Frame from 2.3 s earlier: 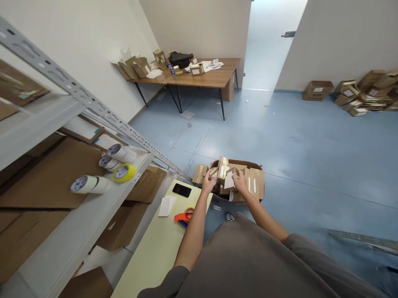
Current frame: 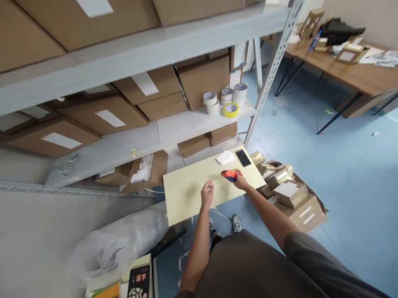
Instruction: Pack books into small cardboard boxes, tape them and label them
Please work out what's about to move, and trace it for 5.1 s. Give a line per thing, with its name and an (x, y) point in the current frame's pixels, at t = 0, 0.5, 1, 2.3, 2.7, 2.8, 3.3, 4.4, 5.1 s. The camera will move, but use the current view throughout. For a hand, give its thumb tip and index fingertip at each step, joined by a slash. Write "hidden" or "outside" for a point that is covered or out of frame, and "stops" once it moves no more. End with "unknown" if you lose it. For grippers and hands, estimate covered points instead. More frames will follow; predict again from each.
orange and blue tape dispenser: (231, 175) (206, 160) (186, 161) (182, 122) (187, 126) (186, 125) (188, 123) stops
left hand: (213, 183)/(212, 179) (194, 169)/(197, 167) (164, 163)/(173, 162) (165, 150)/(142, 151) (160, 164)/(148, 158) (159, 165)/(151, 159) (193, 156)/(190, 148) (218, 158)/(215, 152) (199, 164)/(196, 158)
right hand: (232, 180)/(232, 176) (210, 168)/(210, 167) (189, 169)/(192, 166) (188, 125)/(182, 121) (188, 126)/(187, 121) (189, 128)/(186, 121) (220, 144)/(217, 139) (243, 156)/(245, 152) (223, 154)/(223, 146)

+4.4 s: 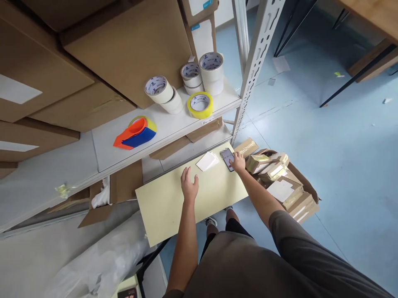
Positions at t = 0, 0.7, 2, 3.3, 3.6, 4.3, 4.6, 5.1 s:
left hand: (195, 175)/(191, 166) (165, 196)/(160, 187) outside outside outside outside outside outside
right hand: (231, 160)/(233, 153) (198, 178)/(197, 164) outside outside outside outside outside outside

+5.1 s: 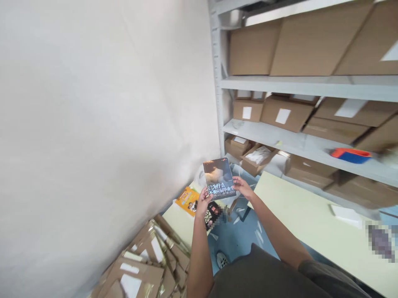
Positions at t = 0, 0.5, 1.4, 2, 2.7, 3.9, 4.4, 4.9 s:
dark book with white title: (219, 179) (316, 182) (350, 179) (333, 173) (327, 170) (296, 194) (272, 181) (270, 179)
left hand: (213, 193)/(208, 185) (294, 194)/(287, 183) (324, 183)/(321, 178) (319, 176)/(322, 169) (316, 175)/(316, 170) (289, 200)/(282, 194) (265, 190)/(264, 185) unknown
right hand: (233, 187)/(232, 179) (331, 201)/(329, 192) (354, 198)/(359, 192) (344, 190)/(345, 187) (341, 186)/(346, 181) (306, 204)/(306, 204) (277, 189)/(276, 188) (299, 181)/(299, 177)

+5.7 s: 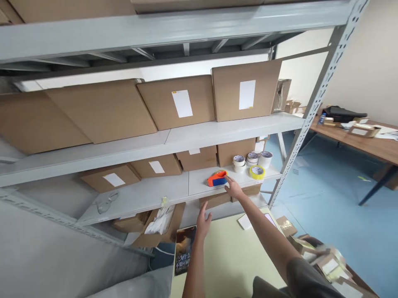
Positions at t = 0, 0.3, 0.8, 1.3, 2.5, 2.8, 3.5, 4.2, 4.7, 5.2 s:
orange and blue tape dispenser: (217, 179) (218, 180) (231, 200) (257, 247) (283, 261) stops
left hand: (210, 212)/(208, 202) (206, 218)/(203, 208) (203, 229)/(202, 219) (212, 254)/(212, 242) (209, 273)/(204, 263) outside/(174, 296) outside outside outside outside
right hand: (225, 187)/(222, 176) (223, 184)/(218, 177) (233, 207)/(231, 202) (261, 255)/(257, 249) (257, 243)/(256, 233) (233, 244)/(230, 234) outside outside outside outside

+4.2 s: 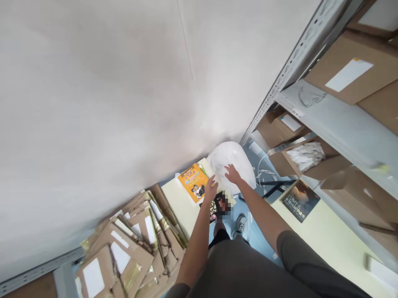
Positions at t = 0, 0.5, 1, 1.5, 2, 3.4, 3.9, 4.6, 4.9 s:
white foam wrapping sheet: hidden (222, 172) (228, 175) (252, 179) (308, 205) (304, 238) (301, 235) (311, 245) (311, 245)
left hand: (218, 181)/(215, 175) (217, 175)/(214, 169) (224, 174)/(220, 164) (234, 176)/(233, 175) (293, 192)/(286, 185) (295, 234)/(300, 228) (289, 237)/(296, 228) (285, 203)/(288, 196) (270, 196)/(268, 185)
right hand: (224, 174)/(223, 167) (226, 169)/(222, 165) (238, 182)/(236, 175) (285, 181)/(281, 176) (382, 245)/(364, 238) (344, 270)/(336, 270) (314, 265)/(318, 253) (312, 222)/(315, 212) (303, 209)/(303, 198)

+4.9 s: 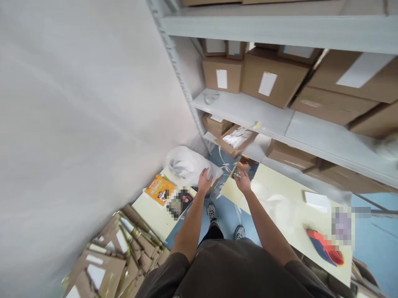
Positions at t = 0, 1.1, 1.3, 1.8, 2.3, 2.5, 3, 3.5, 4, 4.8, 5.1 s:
white foam wrapping sheet: hidden (178, 171) (177, 173) (177, 172) (177, 168) (178, 171) (185, 173) (244, 182) (265, 200) (254, 189) (254, 189)
left hand: (211, 176)/(209, 168) (174, 176)/(174, 171) (172, 177)/(173, 172) (169, 174)/(168, 168) (164, 164)/(165, 164) (161, 162)/(164, 161) (183, 160)/(181, 163) (232, 166)/(231, 158) (258, 176)/(257, 176) (231, 170)/(230, 173) (230, 174)/(229, 177)
right hand: (236, 175)/(236, 168) (185, 170)/(184, 170) (183, 170)/(182, 169) (182, 167)/(182, 168) (189, 163)/(190, 162) (191, 167)/(192, 158) (194, 162)/(192, 162) (259, 178)/(258, 180) (276, 212)/(281, 208) (290, 208)/(290, 207) (288, 203)/(292, 199)

